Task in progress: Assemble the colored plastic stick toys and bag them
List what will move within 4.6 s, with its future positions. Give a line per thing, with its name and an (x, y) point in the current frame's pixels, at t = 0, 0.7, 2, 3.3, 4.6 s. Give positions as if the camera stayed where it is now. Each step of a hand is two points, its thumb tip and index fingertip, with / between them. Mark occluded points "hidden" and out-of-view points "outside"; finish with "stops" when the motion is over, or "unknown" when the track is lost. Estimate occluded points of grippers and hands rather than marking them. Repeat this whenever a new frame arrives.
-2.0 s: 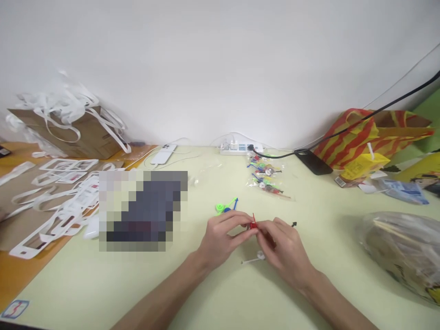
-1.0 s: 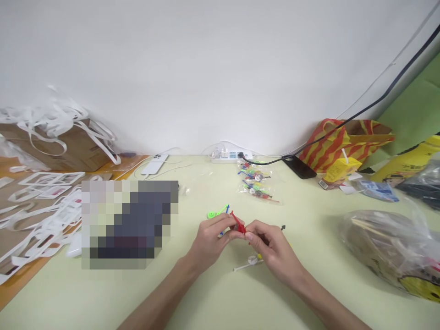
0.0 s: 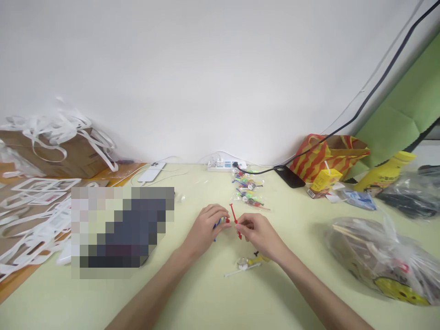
white arrow stick: (236, 271) (236, 271) (240, 244) (239, 242) hidden
white suction base: (242, 265) (242, 265) (242, 242) (236, 242) (229, 233)
left hand: (230, 225)/(230, 222) (229, 227)/(229, 225) (223, 223)/(230, 218) (237, 246)/(242, 238) (228, 235)/(230, 231)
right hand: (235, 226)/(236, 233) (237, 228)/(233, 227) (239, 244)/(248, 249) (239, 236)/(232, 244) (272, 217)/(271, 220)

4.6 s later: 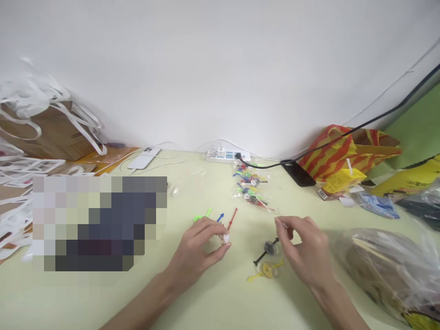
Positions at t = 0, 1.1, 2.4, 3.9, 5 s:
white suction base: (226, 238) (230, 228) stops
black arrow stick: (266, 251) (266, 251) (259, 258) (247, 242) (243, 235)
black suction base: (269, 247) (269, 247) (260, 249) (241, 241) (242, 240)
left hand: (225, 241)/(228, 238) (234, 231)/(237, 218) (247, 251)/(261, 245) (250, 247)/(241, 233) (250, 247)/(248, 242)
right hand: (281, 224)/(278, 228) (282, 223)/(276, 227) (265, 258)/(258, 248) (255, 237)/(247, 243) (250, 247)/(254, 250)

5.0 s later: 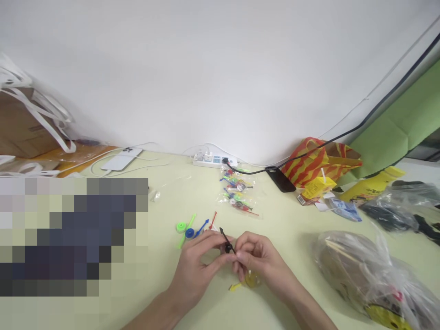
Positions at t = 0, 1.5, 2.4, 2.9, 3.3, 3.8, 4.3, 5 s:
black arrow stick: (229, 243) (239, 241) (234, 237) stops
black suction base: (228, 247) (230, 234) (229, 239) stops
yellow arrow stick: (240, 284) (240, 284) (252, 280) (246, 282) (240, 262) (238, 255) (252, 227) (250, 239)
yellow suction base: (251, 279) (251, 279) (255, 273) (245, 278) (237, 260) (229, 248) (242, 238) (242, 232)
left hand: (235, 255)/(233, 250) (231, 242)/(237, 234) (242, 281)/(257, 265) (244, 286)/(247, 271) (240, 270)/(239, 260) (232, 256)/(232, 248) (247, 246)/(246, 239) (184, 221)/(192, 217)
right hand: (235, 255)/(239, 257) (243, 236)/(244, 244) (256, 280)/(251, 268) (245, 275)/(242, 268) (244, 258)/(245, 270) (238, 263)/(240, 278) (252, 237)/(256, 247) (260, 227)/(265, 241)

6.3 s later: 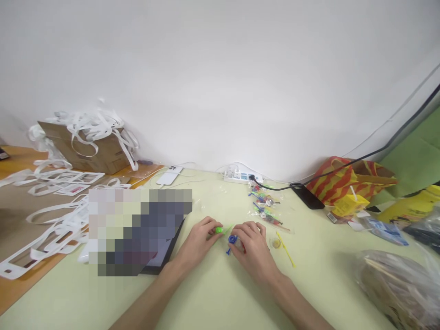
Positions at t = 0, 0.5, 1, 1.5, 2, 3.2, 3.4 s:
green arrow stick: (228, 230) (228, 230) (228, 230) (221, 245) (235, 238) (240, 248) (241, 252)
green suction base: (219, 230) (220, 233) (215, 233) (210, 219) (221, 220) (238, 240) (239, 245)
left hand: (221, 233)/(225, 231) (223, 237)/(225, 237) (217, 236)/(220, 237) (211, 222)/(214, 215) (221, 225)/(212, 230) (239, 252)/(235, 242) (241, 255)/(236, 247)
right hand: (232, 242)/(230, 240) (235, 242)/(234, 241) (227, 234)/(224, 230) (223, 232)/(217, 235) (233, 226)/(231, 223) (244, 237)/(241, 241) (243, 238)/(240, 242)

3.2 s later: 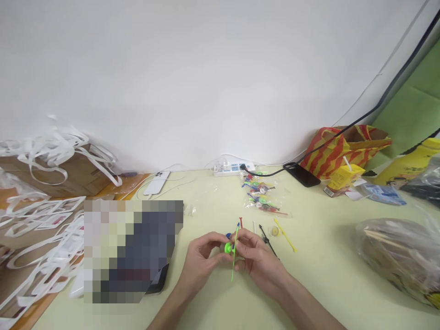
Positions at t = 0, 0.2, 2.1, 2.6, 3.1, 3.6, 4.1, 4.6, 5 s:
green arrow stick: (234, 252) (235, 258) (228, 249) (229, 251) (217, 235) (213, 232) stops
green suction base: (228, 247) (230, 254) (219, 257) (218, 260) (210, 248) (207, 236) (206, 239) (205, 243) (203, 248)
blue arrow stick: (238, 226) (238, 226) (238, 226) (238, 226) (238, 226) (238, 226) (238, 226) (229, 244) (229, 249)
blue suction base: (230, 237) (230, 237) (230, 237) (230, 237) (230, 237) (230, 237) (230, 239) (218, 231) (218, 234)
left hand: (234, 257)/(229, 246) (236, 261)/(231, 251) (238, 253)/(232, 245) (236, 251)/(229, 243) (226, 240)/(221, 234) (220, 229)/(216, 235) (229, 243)/(236, 235) (220, 234)/(225, 226) (220, 236)/(226, 227)

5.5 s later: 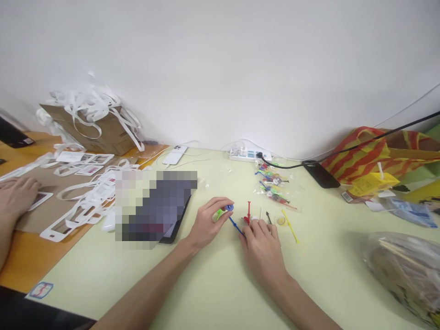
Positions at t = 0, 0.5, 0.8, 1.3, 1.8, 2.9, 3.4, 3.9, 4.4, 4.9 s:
blue arrow stick: (236, 226) (245, 214) (244, 214) (246, 218) (247, 221) (246, 226) (248, 240) (249, 239) (240, 228) (238, 218)
blue suction base: (230, 207) (228, 207) (240, 219) (241, 218) (243, 222) (241, 227) (239, 235) (238, 233) (231, 224) (233, 218)
left hand: (231, 211)/(235, 206) (231, 212)/(231, 206) (240, 224)/(236, 218) (240, 225)/(241, 216) (243, 230)/(245, 220) (242, 232)/(249, 226) (250, 251)/(243, 235) (248, 251)/(242, 236) (239, 233)/(236, 225) (232, 221)/(240, 219)
right hand: (244, 231)/(245, 237) (253, 228)/(252, 238) (245, 227)/(246, 242) (243, 230)/(246, 244) (243, 233)/(246, 246) (245, 233)/(247, 248) (247, 237)/(253, 256) (249, 239)/(256, 258) (242, 238)/(246, 261) (250, 227)/(250, 219)

